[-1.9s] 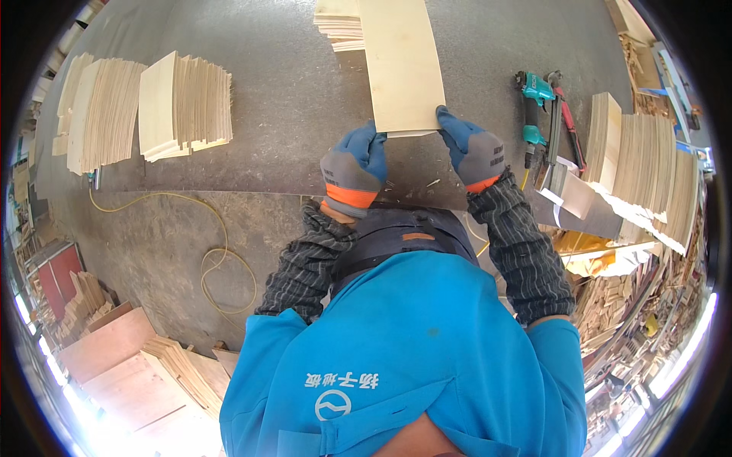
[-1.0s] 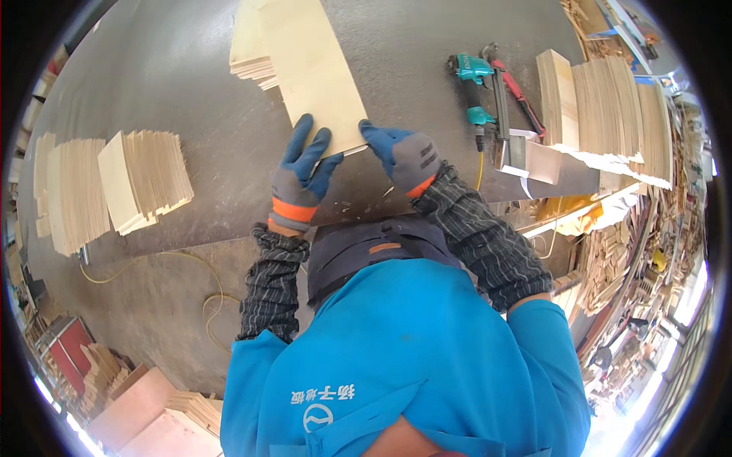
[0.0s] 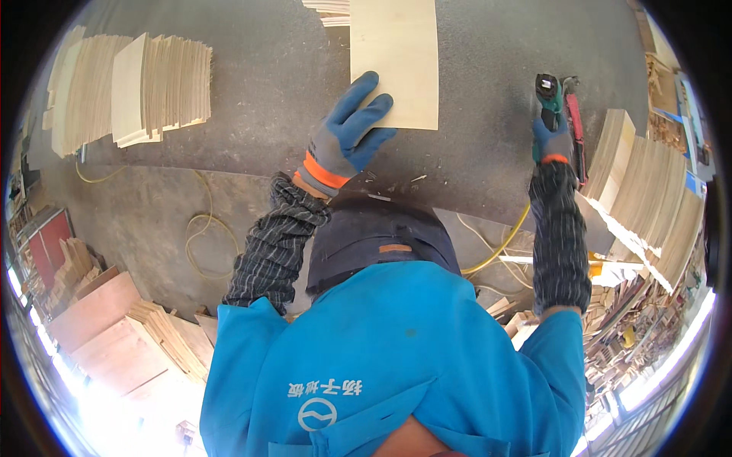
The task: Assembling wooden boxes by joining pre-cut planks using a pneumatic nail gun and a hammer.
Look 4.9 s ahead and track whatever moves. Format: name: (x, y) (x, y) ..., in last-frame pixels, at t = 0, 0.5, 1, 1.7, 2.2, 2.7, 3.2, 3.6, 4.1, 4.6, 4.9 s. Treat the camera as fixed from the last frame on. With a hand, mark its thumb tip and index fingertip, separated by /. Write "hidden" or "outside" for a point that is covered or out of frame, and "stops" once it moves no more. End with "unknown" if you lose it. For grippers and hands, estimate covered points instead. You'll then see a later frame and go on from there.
teal pneumatic nail gun: (549, 103) (515, 181) (482, 174) (481, 173) (519, 193) (431, 172) (417, 164) (423, 167) (447, 169) (475, 175) (474, 173)
right hand: (535, 120)/(548, 114) (517, 235)/(500, 196) (486, 214)/(471, 202) (484, 208)/(468, 205) (515, 236)/(497, 186) (433, 214)/(420, 194) (418, 204)/(408, 187) (424, 208)/(415, 187) (441, 207)/(438, 178) (477, 212)/(461, 181) (473, 207)/(459, 181)

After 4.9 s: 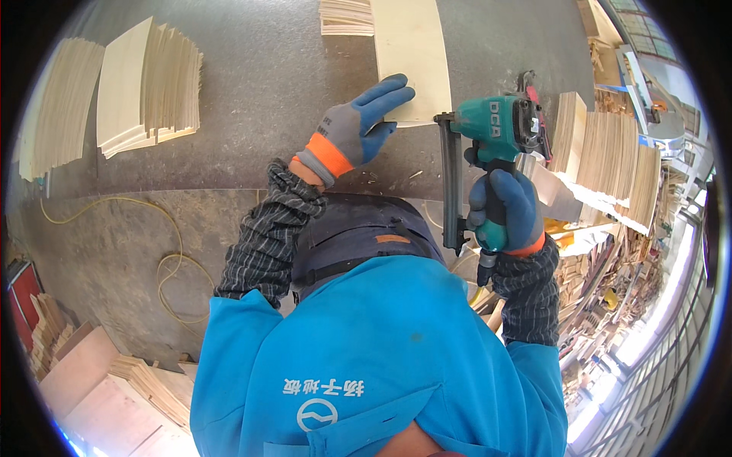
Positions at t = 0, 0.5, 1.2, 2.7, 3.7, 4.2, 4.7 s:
long plywood plank: (412, 53) (412, 51) (386, 33) (379, 37) (379, 33) (408, 40) (485, 103)
short plywood end panel: (414, 125) (415, 125) (392, 122) hidden hidden hidden hidden
teal pneumatic nail gun: (492, 149) (524, 158) (488, 153) stops
red-handled claw hammer: (531, 91) (531, 91) (531, 91) (499, 136) (507, 126) (522, 122) hidden
left hand: (392, 125)/(412, 92) (391, 131)/(411, 93) (371, 78)/(365, 75) (394, 81)/(381, 79) (396, 79)/(386, 81) (408, 113)/(393, 97) (410, 123)/(406, 106)
right hand: (498, 174)/(474, 160) (514, 173)/(509, 167) (512, 144)/(524, 137) (502, 201)/(507, 165) (509, 187)/(513, 161) (522, 151)/(529, 143) (572, 120)/(550, 102)

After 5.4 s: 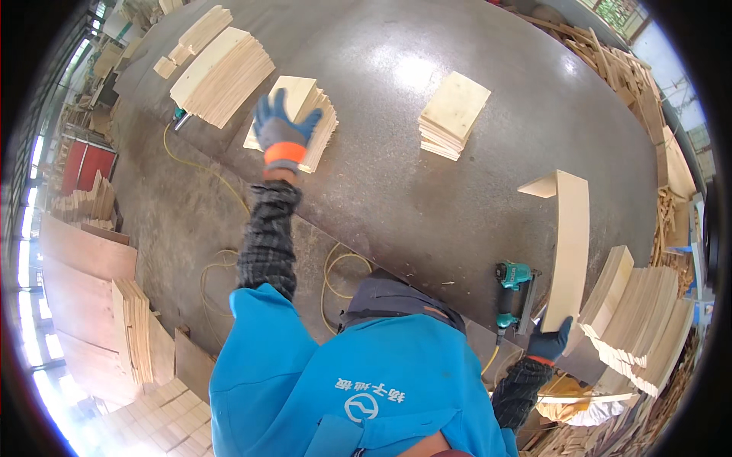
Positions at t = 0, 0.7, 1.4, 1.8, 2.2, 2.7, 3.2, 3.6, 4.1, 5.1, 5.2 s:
long plywood plank: (571, 249) (525, 227) (533, 218) (535, 209) (518, 200) (518, 208) stops
short plywood end panel: (540, 186) (511, 167) (520, 164) (526, 156) stops
short plywood end panel: (286, 101) (293, 98) (350, 165) (435, 234) (468, 259) (469, 255) (476, 259) (480, 258) (486, 256) hidden hidden
left hand: (318, 111)/(285, 90) (286, 103)/(271, 95) (363, 153)/(398, 165) (413, 234)/(418, 224) (447, 251)/(452, 243) (452, 252)/(458, 234) (463, 251)/(470, 245) (468, 249)/(474, 243) (474, 248)/(479, 239) (469, 247)/(475, 231) (472, 247)/(478, 232)
right hand: (572, 319)/(565, 305) (524, 286)/(519, 271) (527, 278)/(526, 264) (534, 267)/(530, 254) (513, 254)/(512, 246) (498, 267)/(521, 255) (498, 279)/(514, 258) (501, 278)/(513, 256) stops

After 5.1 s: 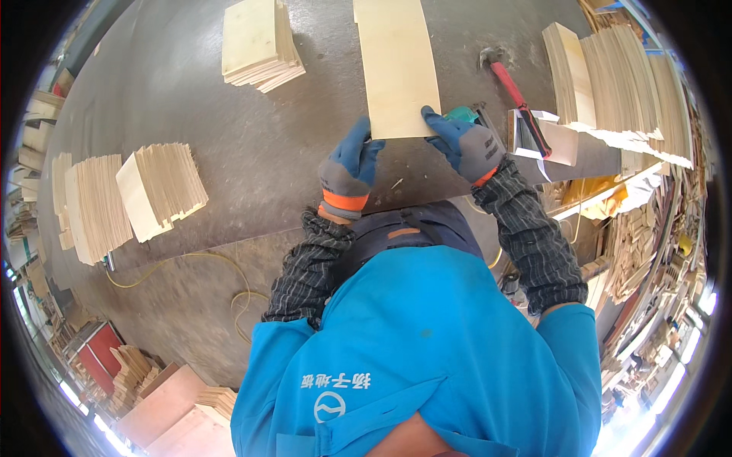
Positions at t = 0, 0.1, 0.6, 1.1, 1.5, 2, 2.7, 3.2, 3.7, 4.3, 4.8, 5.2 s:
long plywood plank: (398, 62) (398, 62) (399, 62) (396, 65) (395, 65) (395, 63) (397, 71) (401, 79) (403, 79) (404, 77) (406, 74) (406, 70)
teal pneumatic nail gun: (464, 118) (464, 118) (464, 118) (464, 118) (464, 118) (464, 118) (465, 129) (506, 184) (479, 172) (488, 176) (449, 174) (420, 169)
left hand: (377, 141)/(369, 122) (379, 139)/(370, 120) (379, 142)/(372, 122) (387, 146)/(387, 122) (382, 146)/(384, 127) (379, 144)/(380, 126) (383, 144)/(382, 125) (393, 145)/(392, 127) (394, 145)/(395, 127) stops
right hand: (438, 140)/(428, 110) (436, 139)/(429, 109) (438, 138)/(427, 110) (435, 141)/(427, 112) (432, 145)/(425, 113) (468, 135)/(465, 104) (467, 152)/(480, 124) (505, 223)/(496, 208) (480, 203)/(471, 181) (484, 205)/(478, 187) (452, 207)/(444, 194) (434, 196)/(430, 201)

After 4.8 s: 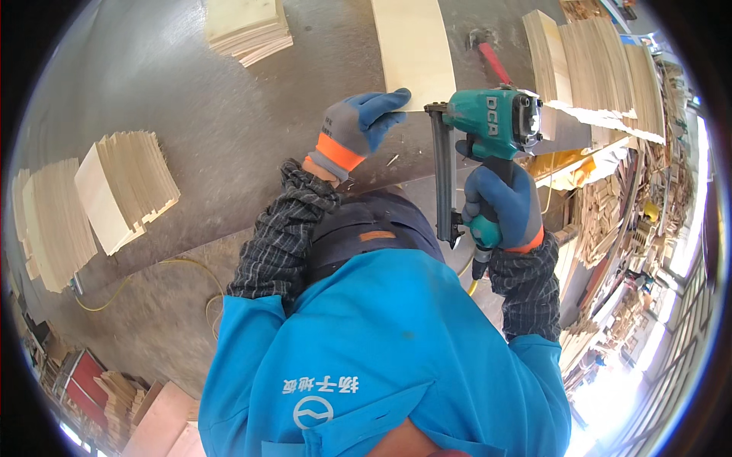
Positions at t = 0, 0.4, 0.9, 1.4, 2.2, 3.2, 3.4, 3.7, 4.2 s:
teal pneumatic nail gun: (489, 142) (463, 136) (461, 135) (456, 131) (481, 132) (497, 131) (497, 132) (502, 130) (471, 135)
left hand: (403, 116)/(405, 99) (401, 115)/(407, 97) (402, 114)/(407, 97) (401, 114)/(409, 93) (402, 113)/(407, 90) (404, 111)/(406, 89) (403, 112)/(405, 90) (403, 112)/(405, 90) (383, 61)/(355, 39)
right hand: (481, 175)/(463, 164) (465, 165)/(453, 171) (463, 171)/(446, 151) (461, 168)/(442, 147) (478, 163)/(462, 156) (493, 164)/(478, 149) (493, 160)/(476, 149) (498, 160)/(481, 147) (467, 149)/(480, 131)

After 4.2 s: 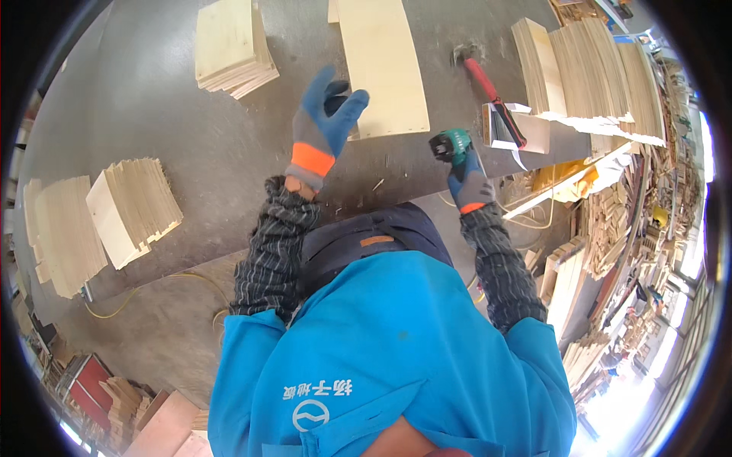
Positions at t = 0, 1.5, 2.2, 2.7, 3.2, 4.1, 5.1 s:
long plywood plank: (383, 62) (376, 44) (376, 42) (365, 35) (340, 41) (369, 91) (359, 82)
short plywood end panel: (333, 10) (309, 15) (310, 11) (307, 1) outside (418, 6) (339, 3)
short plywood end panel: (357, 136) (363, 115) (366, 117) (362, 118) (368, 136) (379, 170) (352, 148)
red-handled claw hammer: (484, 83) (505, 125) (454, 131) (489, 105) (494, 87) (496, 94) (496, 94)
left hand: (358, 91)/(333, 70) (373, 55)/(378, 54) (376, 55)/(383, 53) (369, 56)/(372, 55) (330, 57)/(330, 64) (349, 152)/(353, 137) (340, 154)/(342, 145)
right hand: (456, 169)/(469, 150) (511, 197)/(500, 172) (478, 190)/(481, 180) (494, 164)/(495, 165) (505, 115)/(512, 113) (433, 181)/(424, 162) (532, 108)/(552, 102)

